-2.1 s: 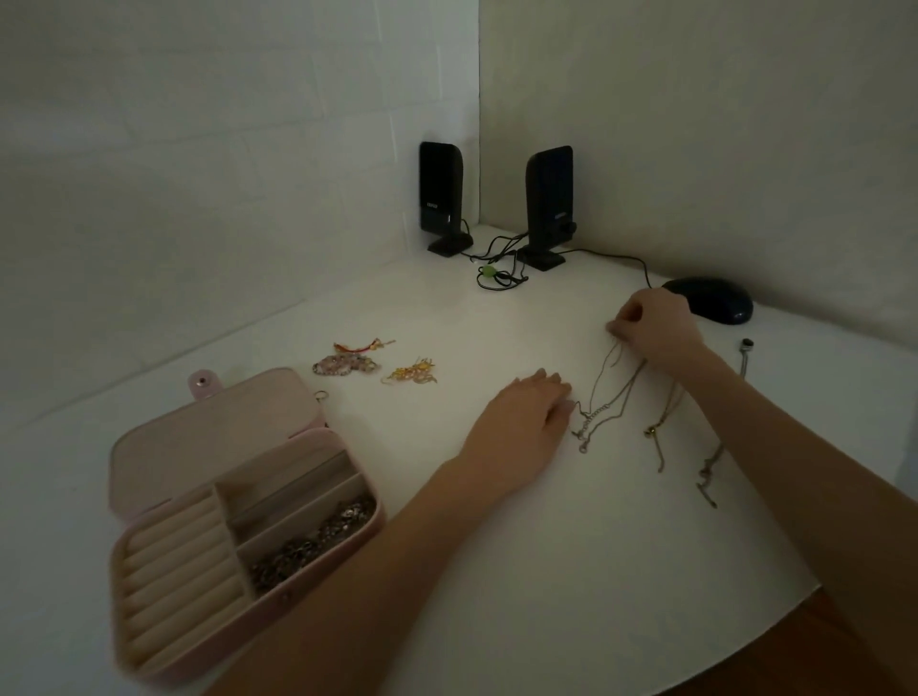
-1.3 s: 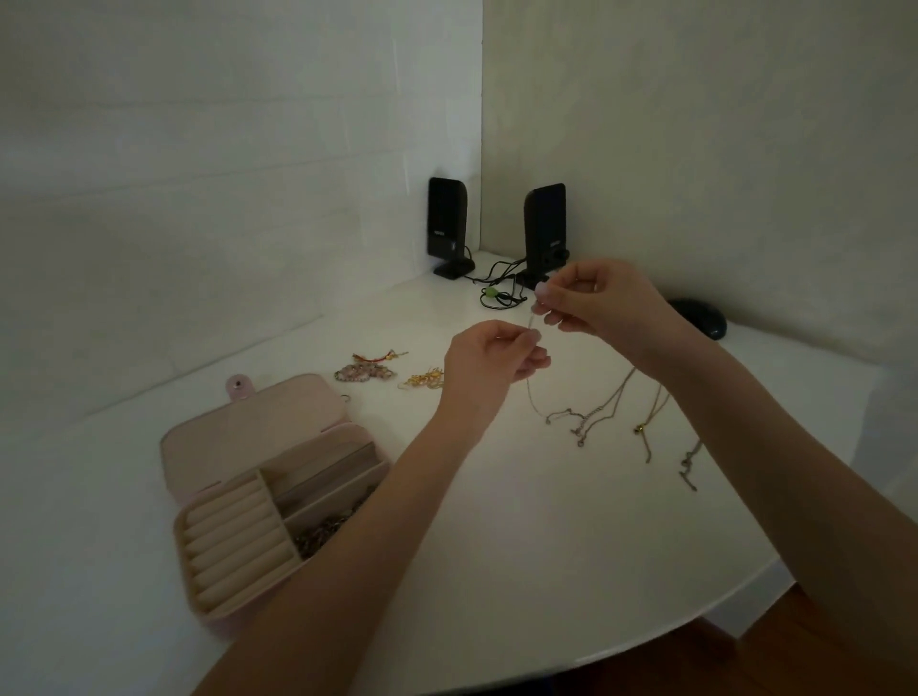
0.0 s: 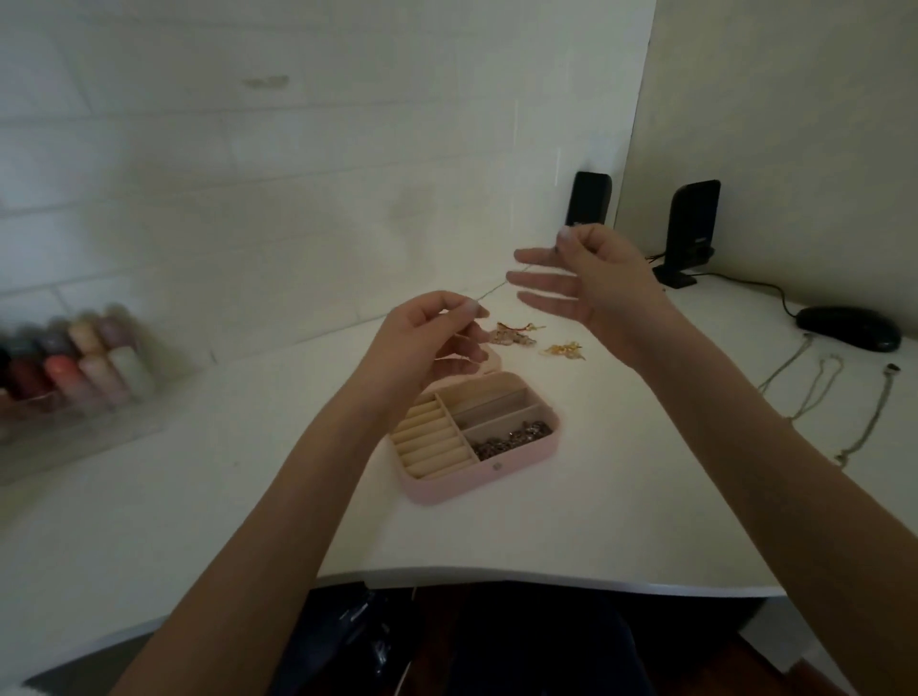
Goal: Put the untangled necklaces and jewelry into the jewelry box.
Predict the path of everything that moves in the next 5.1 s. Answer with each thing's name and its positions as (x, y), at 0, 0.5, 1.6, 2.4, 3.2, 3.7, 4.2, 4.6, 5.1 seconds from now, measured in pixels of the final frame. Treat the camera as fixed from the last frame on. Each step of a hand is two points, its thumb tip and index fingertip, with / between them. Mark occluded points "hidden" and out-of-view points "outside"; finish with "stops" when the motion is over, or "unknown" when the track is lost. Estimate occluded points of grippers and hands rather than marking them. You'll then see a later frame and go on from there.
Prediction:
thin silver chain necklace: (491, 291) (505, 286) (530, 371) (524, 410) hidden hidden hidden hidden hidden
silver double-strand chain necklace: (780, 370) (780, 370) (780, 370) (780, 370) (780, 370) (789, 358) (777, 317) (757, 273) (619, 319)
left hand: (473, 307)/(486, 320) (487, 229)/(503, 239) (517, 378)/(522, 378) (524, 420)/(516, 402) (729, 390)/(722, 361) (762, 401)/(757, 389) (721, 348)/(707, 316) (636, 329)/(665, 345) (509, 359)/(529, 367)
right hand: (559, 232)/(549, 246) (505, 297)/(498, 317) (527, 345)/(530, 356) (520, 403)/(533, 399) (793, 325)/(776, 311) (811, 339)/(802, 341) (721, 307)/(711, 290) (725, 265)/(725, 243) (640, 272)/(641, 256)

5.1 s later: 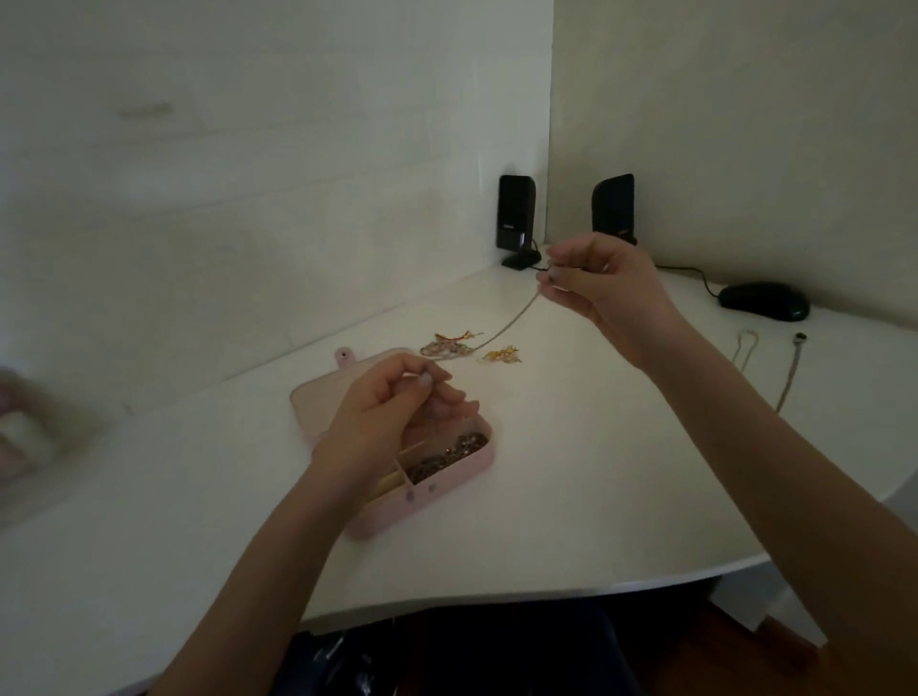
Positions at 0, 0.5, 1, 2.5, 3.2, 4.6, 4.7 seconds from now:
silver double-strand chain necklace: (492, 339) (464, 355) (406, 365) hidden hidden hidden hidden
gold chain necklace: (744, 350) (744, 350) (744, 350) (744, 350) (738, 348) (432, 334) (420, 343)
left hand: (428, 378)/(447, 384) (410, 357)/(430, 363) (417, 426)/(417, 403) (628, 396)/(633, 380) (744, 404)/(726, 371) (426, 429)/(430, 437) (425, 444)/(429, 447)
right hand: (550, 275)/(549, 259) (507, 285)/(501, 271) (424, 308)/(419, 295) (727, 325)/(708, 321) (736, 318)/(741, 323) (473, 259)/(469, 257) (459, 272)/(455, 270)

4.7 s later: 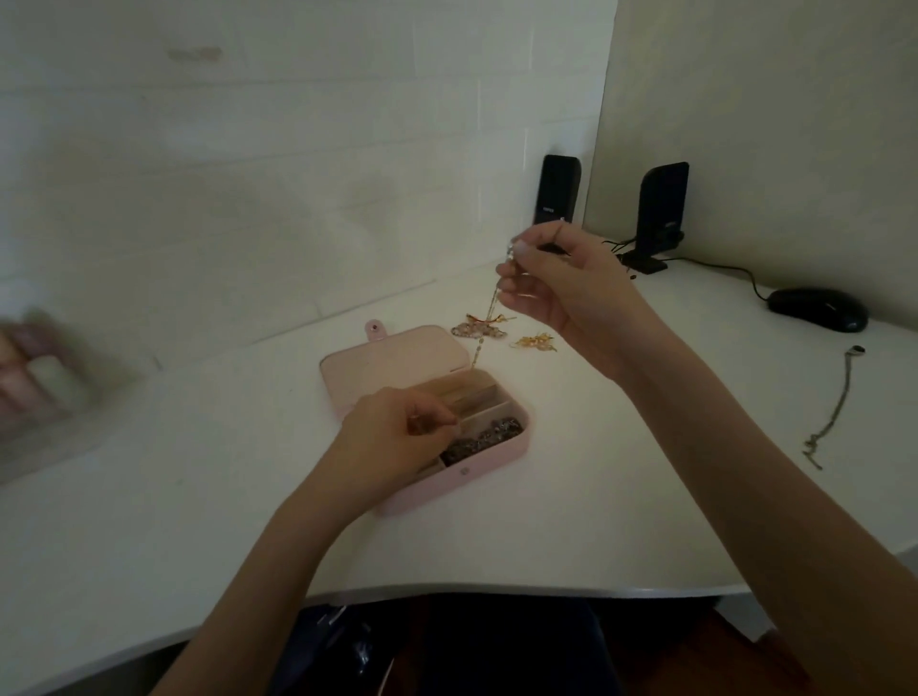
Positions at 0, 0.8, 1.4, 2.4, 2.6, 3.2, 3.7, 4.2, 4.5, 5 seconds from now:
gold chain necklace: (488, 319) (498, 417) hidden hidden hidden hidden hidden hidden hidden hidden
dark chain necklace with round pendant: (839, 406) (839, 406) (839, 406) (843, 422) (798, 406) (562, 392) (490, 385) (519, 404) (485, 383) (488, 384)
left hand: (460, 426)/(466, 430) (463, 427)/(471, 424) (563, 412)/(574, 414) (704, 401)/(704, 364) (734, 372)/(737, 353) (502, 319)/(530, 333) (453, 349)/(475, 367) (481, 400)/(492, 411) (469, 402)/(465, 427) (460, 400)/(457, 390)
right hand: (515, 249)/(511, 247) (508, 397)/(517, 392) (693, 361)/(682, 357) (765, 354)/(763, 340) (722, 324)/(713, 305) (568, 384)/(542, 362) (512, 372)/(491, 370) (505, 361)/(489, 360) (494, 335)/(476, 327) (510, 350)/(503, 321)

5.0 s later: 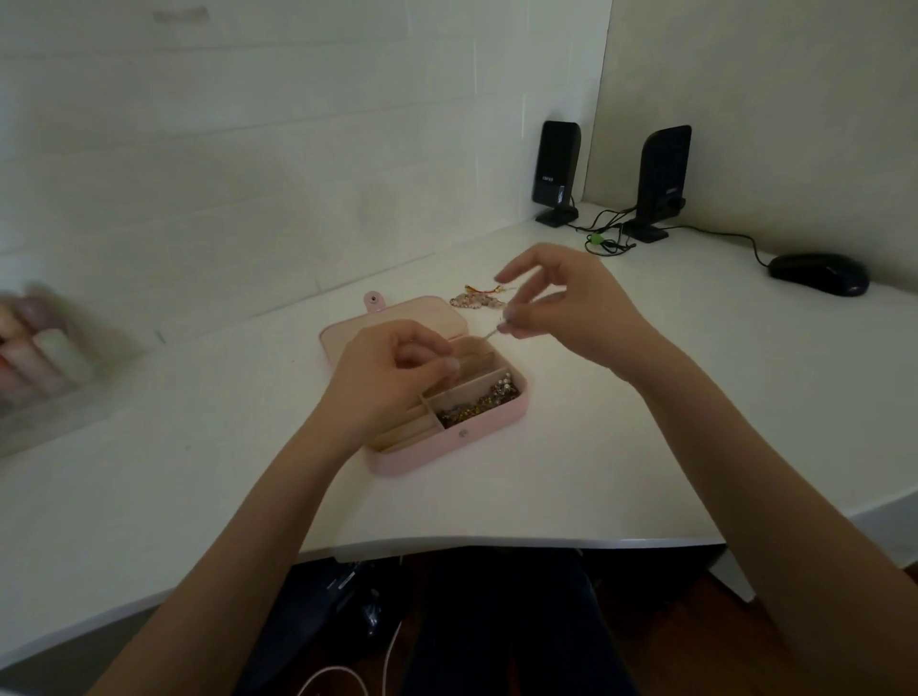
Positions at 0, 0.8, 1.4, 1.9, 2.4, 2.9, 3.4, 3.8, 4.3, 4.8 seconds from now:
dark chain necklace with round pendant: (482, 340) (500, 382) hidden hidden hidden hidden hidden hidden hidden hidden
gold leaf drop earring: (530, 311) (530, 311) (525, 311) (509, 300) (478, 280) (431, 282) (432, 289) (419, 283) (381, 355) (379, 377)
gold pearl cluster earring: hidden hidden hidden hidden (487, 290) (448, 290) (489, 335) stops
left hand: (458, 364)/(454, 354) (442, 378)/(413, 333) (375, 289)/(384, 294) (383, 302)/(380, 299) (414, 276)/(426, 273) (429, 290)/(429, 283) (430, 292)/(430, 281) (410, 279)/(416, 278) (368, 352)/(365, 342) (362, 371)/(370, 366)
right hand: (507, 314)/(500, 286) (505, 374)/(506, 368) (530, 310)/(526, 297) (508, 305)/(511, 305) (476, 276)/(478, 283) (437, 278)/(438, 281) (485, 335)/(484, 330) (415, 301)/(410, 276) (396, 357)/(390, 353) (392, 374)/(380, 376)

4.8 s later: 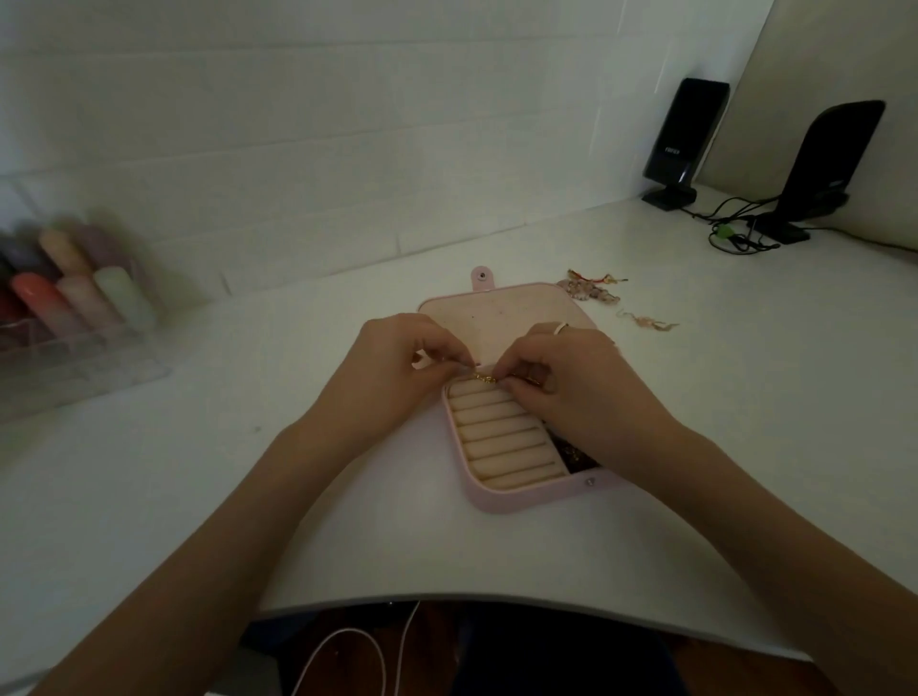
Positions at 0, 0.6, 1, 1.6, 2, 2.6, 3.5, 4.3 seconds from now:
gold leaf drop earring: (485, 377) (488, 382) (487, 376) (491, 375) (496, 378) (508, 393) stops
gold pearl cluster hook earring: (650, 321) (650, 321) (650, 321) (650, 321) (650, 321) (644, 327) (634, 335) (608, 319)
left hand: (464, 367)/(476, 363) (470, 370)/(474, 368) (468, 371)/(470, 368) (483, 377)/(477, 353) (481, 379)/(478, 352) (465, 354)/(470, 340) (548, 315)/(555, 306) (598, 331)/(606, 278)
right hand: (501, 377)/(486, 376) (503, 379)/(487, 376) (504, 378)/(492, 376) (509, 374)/(495, 372) (503, 395)/(490, 389) (605, 275)/(592, 287) (638, 317)/(631, 309) (610, 299)/(610, 305)

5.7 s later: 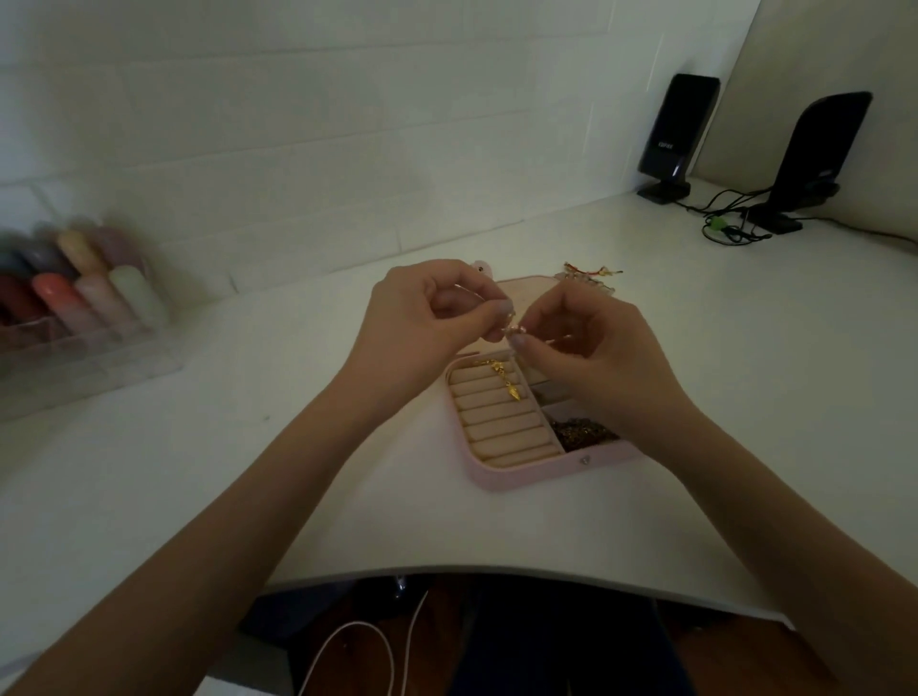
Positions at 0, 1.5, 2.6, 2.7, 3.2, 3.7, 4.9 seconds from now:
gold pearl cluster earring: (602, 332) (602, 332) (602, 332) (602, 332) (602, 332) (602, 332) (579, 291)
gold pearl cluster hook earring: (512, 329) (515, 353) (496, 395) (498, 396) (475, 408) stops
left hand: (504, 310)/(503, 307) (497, 326)/(497, 324) (478, 388)/(483, 381) (477, 391)/(481, 378) (469, 397)/(481, 371) (464, 377)/(476, 358) (580, 313)/(575, 281)
right hand: (511, 341)/(524, 333) (517, 336)/(517, 366) (482, 404)/(480, 398) (482, 407)/(477, 400) (478, 410)/(467, 411) (619, 278)/(607, 270) (597, 288)/(593, 276)

